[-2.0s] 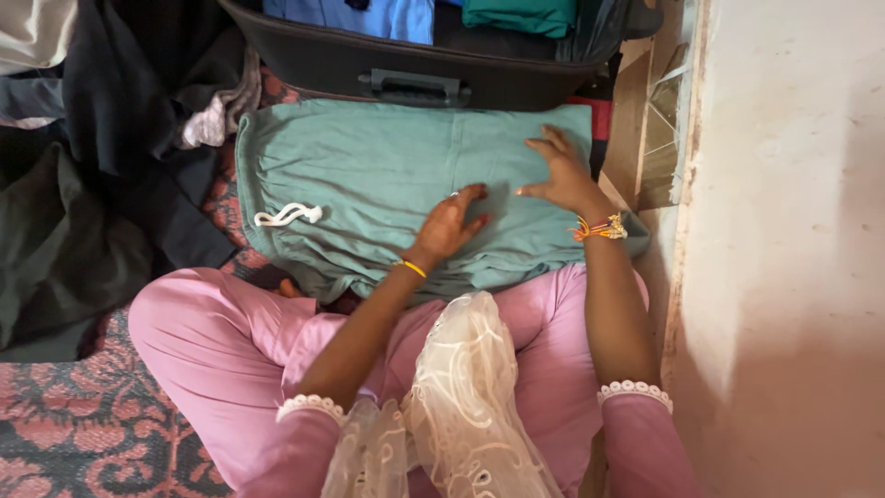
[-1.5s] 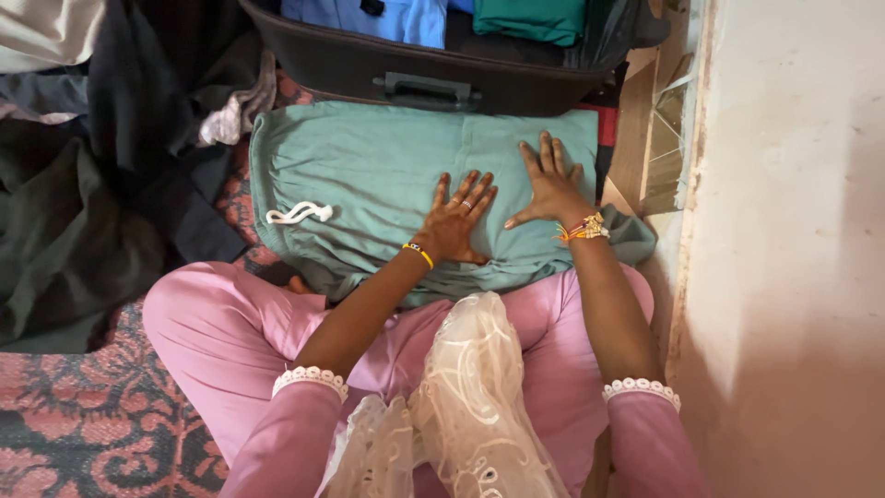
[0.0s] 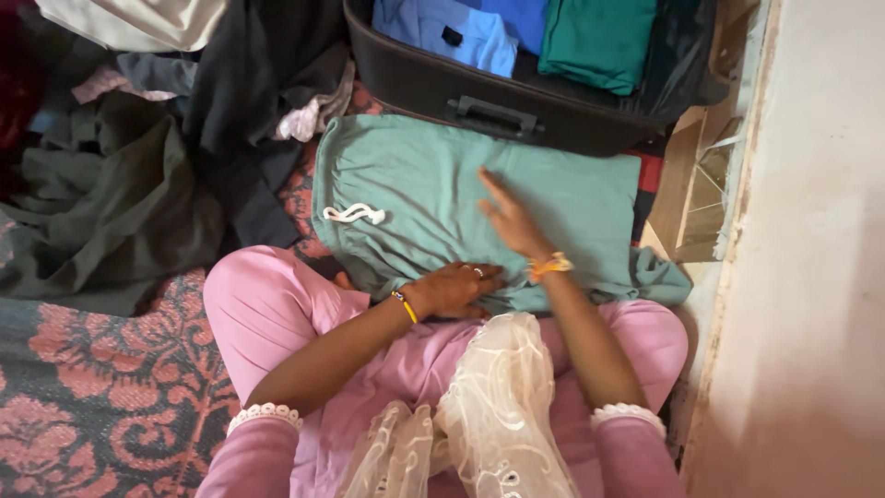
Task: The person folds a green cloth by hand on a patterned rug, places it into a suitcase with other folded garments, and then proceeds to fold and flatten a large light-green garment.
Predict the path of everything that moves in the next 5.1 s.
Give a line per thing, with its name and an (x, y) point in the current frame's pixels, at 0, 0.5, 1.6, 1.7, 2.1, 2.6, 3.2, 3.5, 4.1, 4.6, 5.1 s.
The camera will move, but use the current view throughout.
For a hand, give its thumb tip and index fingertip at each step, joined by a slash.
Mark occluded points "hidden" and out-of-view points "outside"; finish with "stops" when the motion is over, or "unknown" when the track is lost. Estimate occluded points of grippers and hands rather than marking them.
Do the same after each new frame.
light-green drawstring pants: (473, 214) (473, 214) (479, 215) (480, 218) (485, 217) (495, 222) (492, 211) (498, 219) (469, 196) stops
left hand: (484, 319)/(506, 281) (439, 239)/(431, 217) (418, 286)/(418, 281) (416, 281)/(415, 277) (410, 299)/(406, 293) (402, 284)/(402, 282) (398, 254)/(393, 231) (357, 290)/(368, 254) (329, 163)/(307, 137) (389, 181)/(382, 164) (398, 199)/(397, 183)
right hand: (480, 204)/(480, 173) (628, 221)/(647, 215) (641, 274)/(669, 257) (648, 277)/(666, 277) (715, 247)/(698, 233) (791, 260)/(796, 245) (621, 289)/(626, 258) (661, 277)/(667, 272) (604, 213)/(605, 205) (602, 244)/(603, 216) (600, 261)/(611, 237)

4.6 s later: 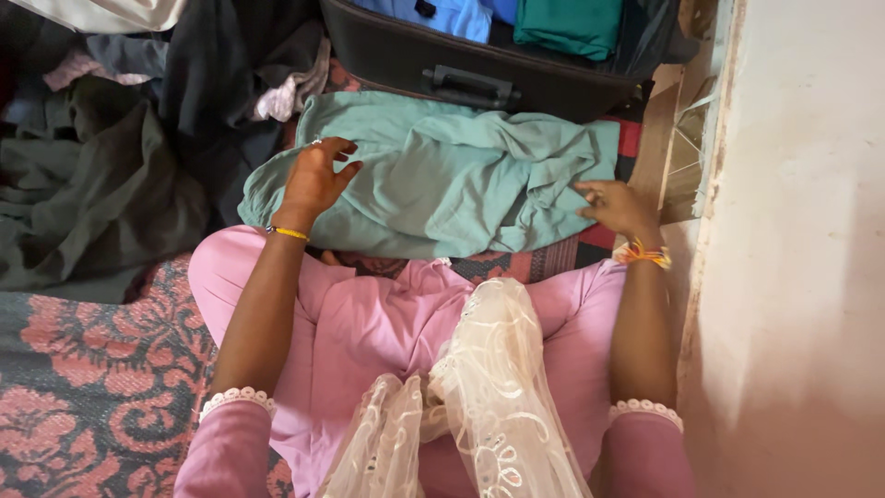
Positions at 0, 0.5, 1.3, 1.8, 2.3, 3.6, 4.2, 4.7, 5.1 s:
light-green drawstring pants: (440, 174) (440, 179) (436, 182) (439, 182) (433, 186) (458, 205) (467, 189) stops
left hand: (359, 166)/(350, 149) (370, 183)/(367, 168) (529, 275)/(545, 254) (511, 275)/(510, 274) (284, 176)/(248, 148) (199, 157)/(204, 161) (291, 112)/(258, 95) (294, 178)/(278, 183) (317, 129)/(300, 132)
right hand: (579, 216)/(578, 188) (577, 233)/(588, 208) (579, 266)/(580, 258) (606, 246)/(618, 246) (522, 178)/(561, 134) (684, 205)/(676, 201) (671, 163)/(678, 157) (616, 199)/(643, 184) (607, 195)/(641, 187)

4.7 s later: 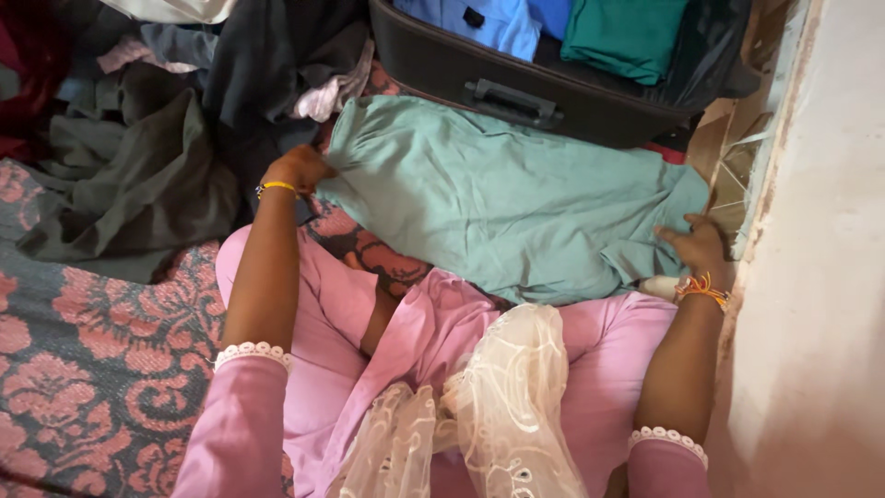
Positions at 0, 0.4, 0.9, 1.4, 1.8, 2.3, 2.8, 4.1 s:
left hand: (338, 174)/(322, 177) (365, 129)/(348, 129) (342, 118)/(328, 107) (363, 142)/(333, 98) (361, 176)/(356, 152) (381, 152)/(376, 124) (401, 161)/(375, 115) (458, 264)/(444, 256)
right hand: (658, 229)/(689, 215) (650, 223)/(687, 219) (596, 216)/(624, 192) (608, 231)/(643, 189) (494, 200)/(499, 162) (385, 171)/(383, 140) (508, 175)/(534, 142) (579, 211)/(615, 187)

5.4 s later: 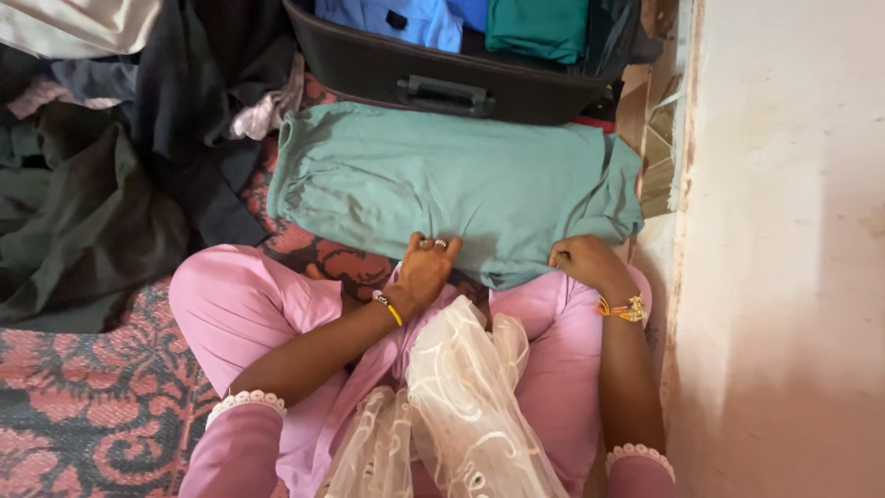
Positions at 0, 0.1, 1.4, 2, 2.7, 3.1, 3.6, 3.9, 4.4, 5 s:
light-green drawstring pants: (456, 185) (456, 184) (436, 185) (440, 185) (443, 191) (436, 191) (477, 186) (437, 178) stops
left hand: (454, 274)/(452, 246) (442, 267)/(447, 258) (454, 221)/(447, 218) (440, 166)/(430, 176) (433, 178)/(430, 143) (526, 215)/(550, 181) (623, 268)/(624, 248) (478, 220)/(469, 202) (445, 253)/(421, 216) (427, 224)/(438, 205)
right hand: (558, 258)/(554, 260) (560, 259)/(556, 261) (501, 194)/(501, 162) (543, 208)/(555, 199) (542, 150)/(543, 142) (550, 166)/(545, 167) (753, 128)/(761, 116) (601, 119)/(603, 91) (547, 259)/(558, 237) (580, 246)/(586, 217)

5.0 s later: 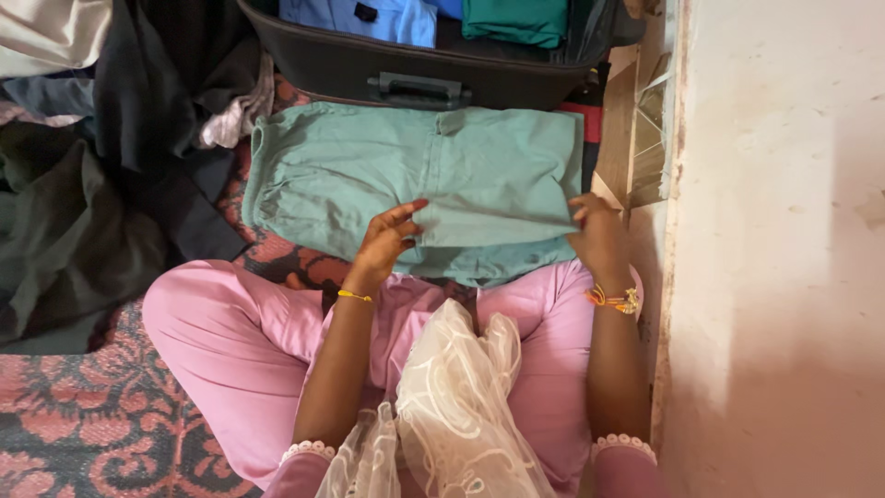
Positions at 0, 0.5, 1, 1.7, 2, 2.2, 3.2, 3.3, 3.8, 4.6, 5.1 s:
left hand: (413, 228)/(422, 207) (420, 253)/(421, 226) (422, 257)/(422, 228) (438, 236)/(435, 213) (443, 231)/(438, 206) (543, 256)/(557, 237) (571, 262)/(587, 250) (578, 264)/(594, 253) (458, 268)/(459, 253) (444, 257)/(441, 202) (445, 273)/(435, 265)
right hand: (572, 238)/(576, 207) (570, 239)/(572, 223) (572, 232)/(570, 223) (573, 148)/(573, 154) (578, 126)/(585, 122) (577, 138)/(582, 157) (587, 135)/(603, 120) (583, 140)/(594, 145) (556, 233)/(573, 225) (546, 229)/(549, 226) (537, 226)/(541, 217)

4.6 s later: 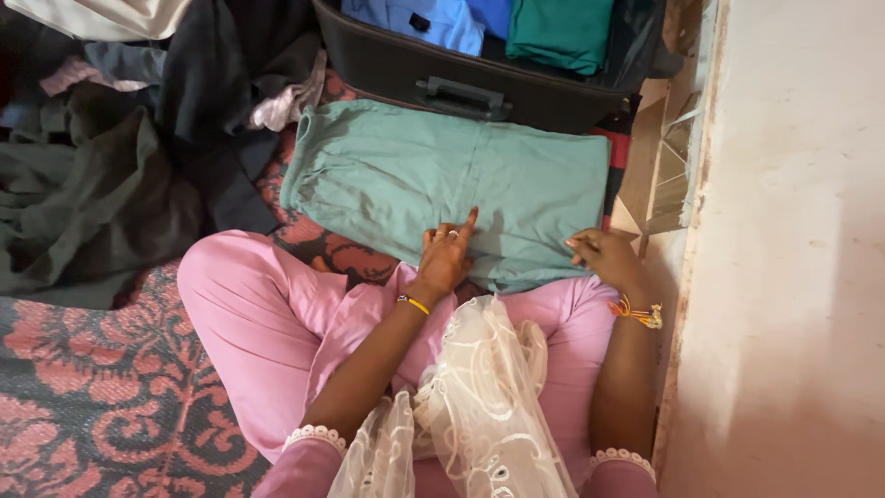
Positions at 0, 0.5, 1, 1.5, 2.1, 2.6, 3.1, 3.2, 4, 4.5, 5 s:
left hand: (467, 263)/(473, 209) (467, 277)/(458, 269) (453, 279)/(452, 260) (472, 267)/(459, 252) (467, 272)/(455, 252) (494, 197)/(506, 182) (490, 203)/(500, 138) (490, 204)/(500, 137) (488, 207)/(497, 128) (492, 206)/(492, 125) (377, 207)/(357, 123)
right hand: (568, 247)/(571, 246) (561, 243)/(565, 235) (479, 200)/(483, 132) (520, 241)/(521, 170) (590, 225)/(596, 223) (547, 252)/(575, 196) (591, 161)/(609, 162) (589, 158)/(606, 163) (594, 142)/(608, 133) (544, 160)/(596, 136) (521, 173)/(571, 138)

